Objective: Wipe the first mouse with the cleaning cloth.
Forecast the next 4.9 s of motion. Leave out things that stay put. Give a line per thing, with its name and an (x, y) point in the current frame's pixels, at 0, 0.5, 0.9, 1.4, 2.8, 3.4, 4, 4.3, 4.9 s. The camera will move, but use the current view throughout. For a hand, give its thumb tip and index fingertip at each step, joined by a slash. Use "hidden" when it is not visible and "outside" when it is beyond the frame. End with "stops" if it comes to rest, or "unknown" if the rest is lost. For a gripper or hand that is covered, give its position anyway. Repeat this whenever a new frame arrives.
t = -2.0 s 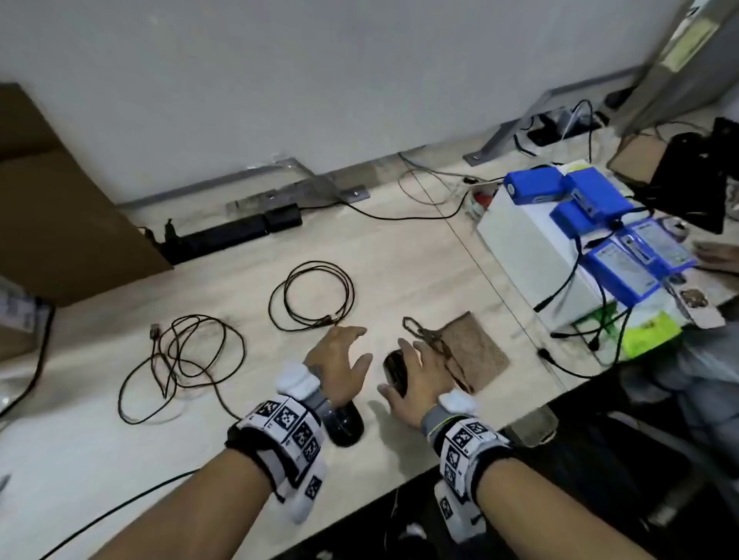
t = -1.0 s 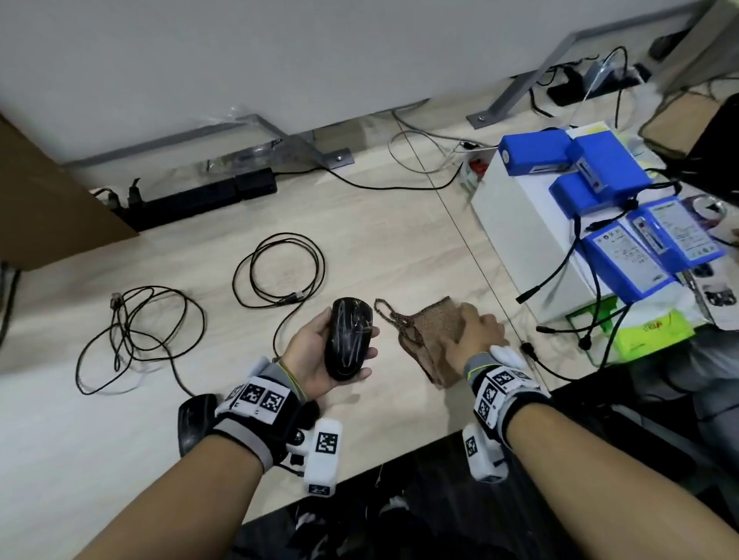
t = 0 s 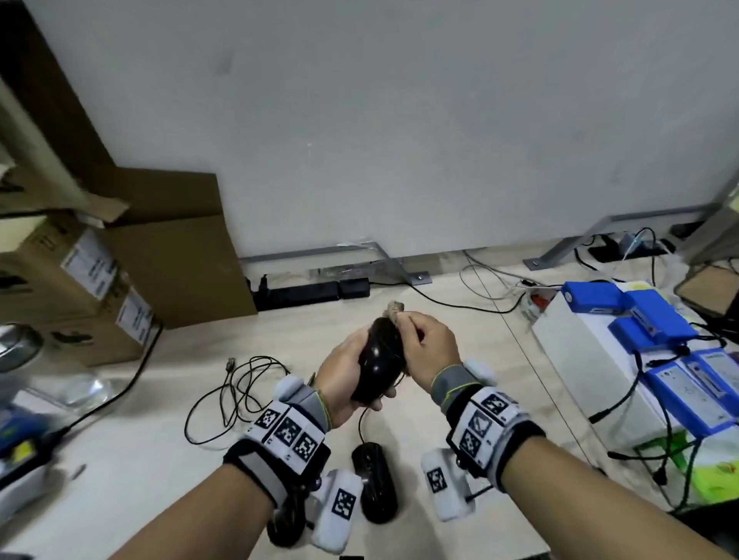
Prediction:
black wireless mouse: (380, 360) (349, 363) (341, 341) (356, 312) (378, 314) (346, 290) (358, 280) (364, 282) (358, 308)
brown cleaning cloth: (395, 313) (365, 316) (355, 319) (386, 303) (398, 274) (353, 280) (412, 274) (391, 260) (375, 275)
left hand: (370, 330)/(391, 333) (351, 328)/(373, 340) (337, 308)/(365, 322) (344, 282)/(373, 302) (365, 278)/(394, 286) (370, 306)/(341, 266) (361, 280)/(359, 264) (355, 268)/(373, 271) (353, 275)/(376, 302)
right hand: (398, 316)/(388, 323) (355, 335)/(355, 326) (358, 323)/(352, 313) (390, 287)/(385, 285) (410, 258)/(393, 274) (351, 313)/(344, 297) (432, 249)/(412, 270) (380, 283)/(366, 278) (386, 273)/(369, 268)

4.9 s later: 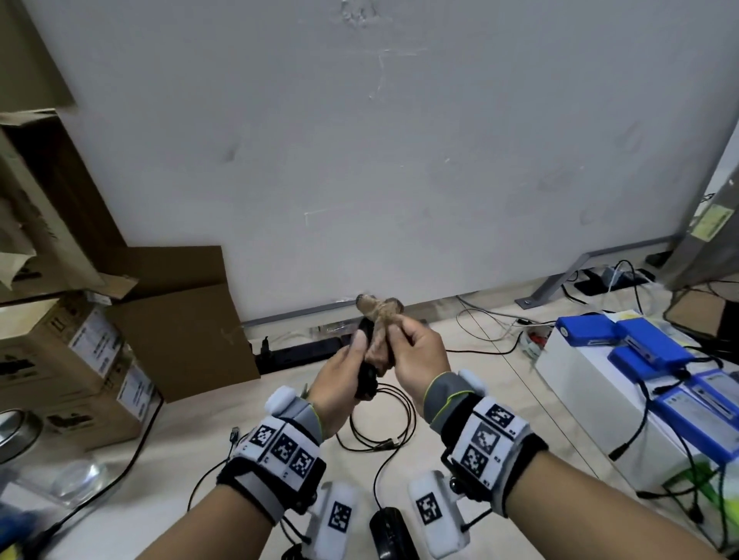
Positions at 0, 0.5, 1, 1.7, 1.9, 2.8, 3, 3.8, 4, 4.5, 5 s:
black wireless mouse: (366, 360) (343, 358) (364, 347) (366, 350) (374, 347) (367, 347) (367, 347) (368, 350) (366, 349) (362, 349) (374, 355)
brown cleaning cloth: (379, 327) (352, 319) (405, 323) (385, 310) (398, 302) (390, 320) (366, 330) (396, 317) (362, 334) (378, 325) (407, 324)
left hand: (358, 329)/(382, 353) (347, 323)/(366, 340) (348, 322)/(378, 344) (360, 315)/(384, 330) (366, 317)/(387, 337) (354, 316)/(384, 340) (365, 317)/(386, 350) (354, 320)/(378, 343) (363, 324)/(376, 351) (351, 313)/(386, 326) (336, 313)/(390, 333)
right hand: (389, 324)/(373, 321) (362, 348)/(343, 321) (403, 313)/(400, 310) (374, 322)/(375, 310) (393, 308)/(397, 307) (394, 317)/(391, 307) (368, 351)/(375, 345) (400, 307)/(396, 307) (358, 361)/(358, 352) (380, 338)/(376, 323) (411, 301)/(415, 333)

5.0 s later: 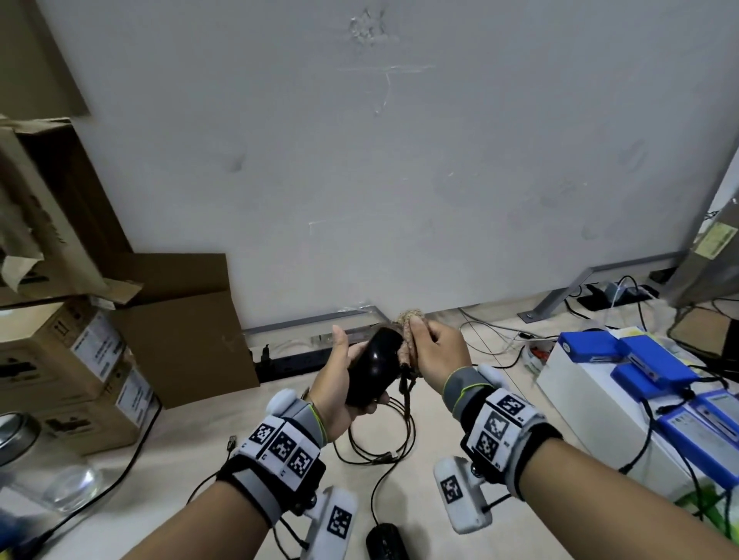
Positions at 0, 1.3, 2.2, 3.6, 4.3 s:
black wireless mouse: (374, 367) hidden (391, 366) (391, 380) (391, 388)
brown cleaning cloth: (409, 337) (358, 351) (434, 323) (403, 339) (401, 343)
left hand: (338, 324)/(391, 346) (375, 378)/(374, 391) (396, 374)/(391, 354) (399, 381)/(399, 362) (403, 388)/(401, 369)
right hand: (413, 314)/(416, 347) (357, 358)/(366, 365) (435, 318)/(437, 324) (417, 337)/(413, 340) (411, 349)/(410, 347)

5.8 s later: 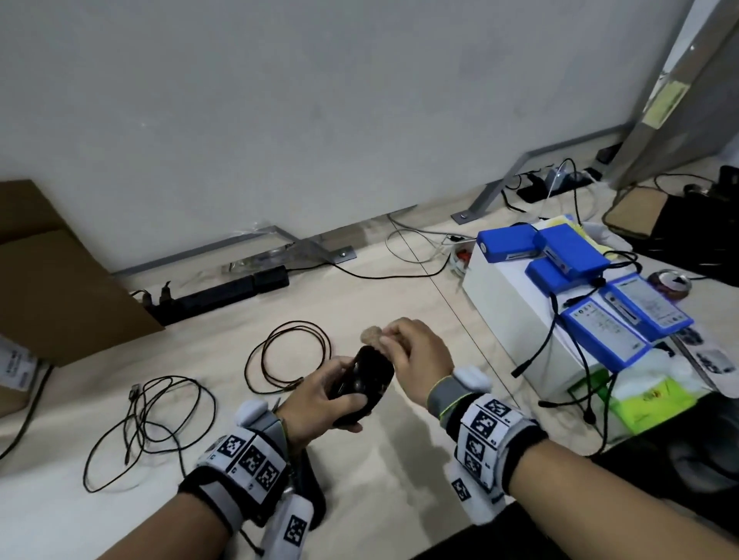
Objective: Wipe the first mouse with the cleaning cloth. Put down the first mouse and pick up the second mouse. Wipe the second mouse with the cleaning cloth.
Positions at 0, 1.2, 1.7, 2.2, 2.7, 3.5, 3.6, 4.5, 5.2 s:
black wireless mouse: (364, 383) (391, 389) (391, 389) hidden hidden hidden hidden hidden hidden
brown cleaning cloth: (373, 337) (338, 416) (346, 416) (307, 371) (258, 315) (182, 364) (212, 332) (215, 380) (230, 362)
black wired mouse: (307, 485) (307, 485) (292, 469) (209, 388) (214, 380) (193, 403) (208, 392) (207, 385) (215, 366)
left hand: (368, 399)/(366, 369) (294, 461)/(263, 453) (307, 460)/(268, 459) (235, 384)/(226, 367) (178, 348)/(238, 347) (142, 333)/(242, 337) (171, 333)/(248, 347) (228, 385)/(236, 368) (219, 337)/(244, 342)
right hand: (382, 340)/(382, 340) (321, 385)/(325, 410) (351, 387)/(335, 403) (305, 348)/(305, 365) (261, 302)/(249, 306) (194, 390)/(181, 372) (225, 345)/(218, 333) (202, 381)/(204, 368) (224, 355)/(227, 344)

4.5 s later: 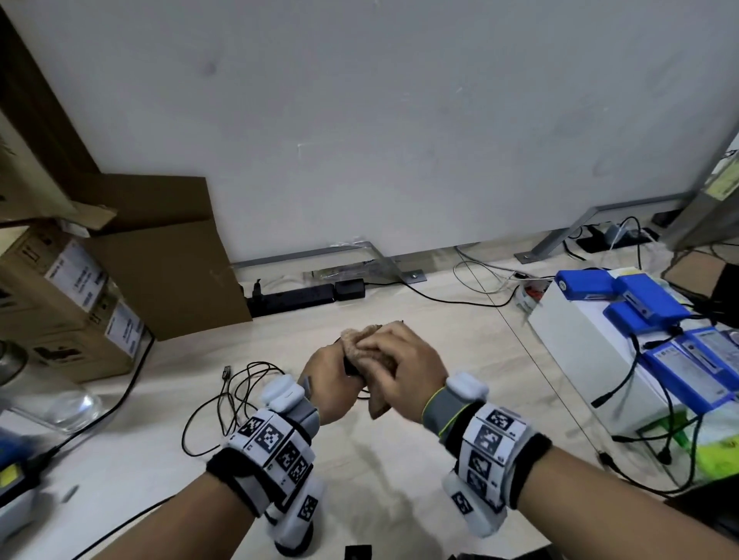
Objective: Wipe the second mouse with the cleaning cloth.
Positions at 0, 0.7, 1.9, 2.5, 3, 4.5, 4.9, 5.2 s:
brown cleaning cloth: (367, 360) (382, 347) (386, 330) (402, 324) (383, 323) (414, 287) (367, 326) (411, 298)
black wired mouse: (351, 365) (363, 349) (372, 366) (379, 354) (372, 353) (378, 329) (370, 315) (378, 324)
left hand: (363, 369)/(370, 356) (365, 326)/(381, 334) (367, 318)/(406, 344) (367, 321)/(399, 343) (370, 316)/(390, 332) (364, 293)/(398, 315) (362, 295)/(380, 319) (367, 290)/(399, 318)
right hand: (360, 359)/(356, 349) (380, 340)/(379, 332) (389, 325)/(386, 319) (402, 319)/(400, 313) (381, 329)/(378, 321) (411, 266)/(414, 282) (365, 334)/(355, 319) (418, 281)/(410, 288)

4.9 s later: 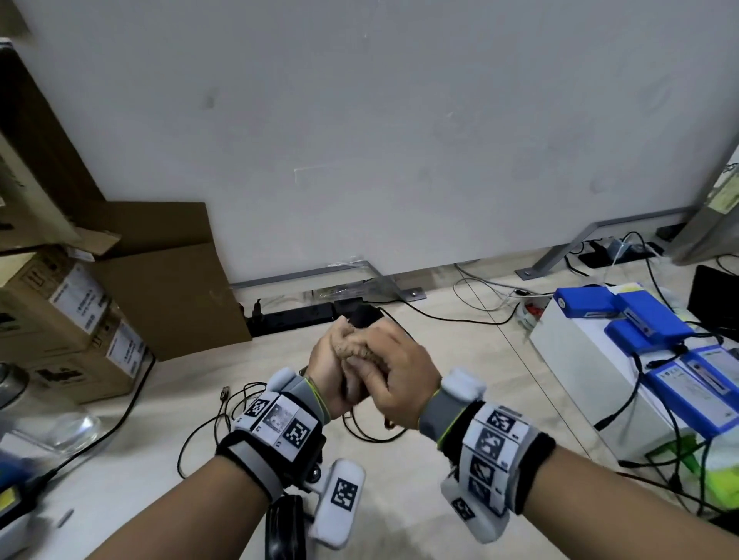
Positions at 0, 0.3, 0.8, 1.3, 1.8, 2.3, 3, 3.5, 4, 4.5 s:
brown cleaning cloth: (353, 349) (403, 318) (351, 354) (384, 322) (366, 319) (402, 314) (395, 312) (400, 313) (394, 308) (358, 318)
black wired mouse: (359, 337) (367, 346) (357, 351) (358, 356) (365, 371) (364, 358) (372, 338) (367, 343) (370, 350) (356, 356)
left hand: (352, 316)/(369, 341) (357, 312)/(389, 340) (348, 343)/(365, 357) (350, 327)/(374, 342) (322, 317)/(387, 342) (365, 329)/(383, 348) (390, 354)/(384, 336) (375, 347)/(372, 322) (373, 353)/(370, 330) (372, 344)/(370, 321)
right hand: (352, 358)/(342, 342) (410, 302)/(401, 308) (351, 361)/(337, 347) (393, 320)/(380, 310) (376, 322)/(363, 307) (415, 304)/(398, 305) (394, 313)/(386, 311) (407, 305)/(399, 305) (393, 303)/(388, 302) (367, 335)/(361, 319)

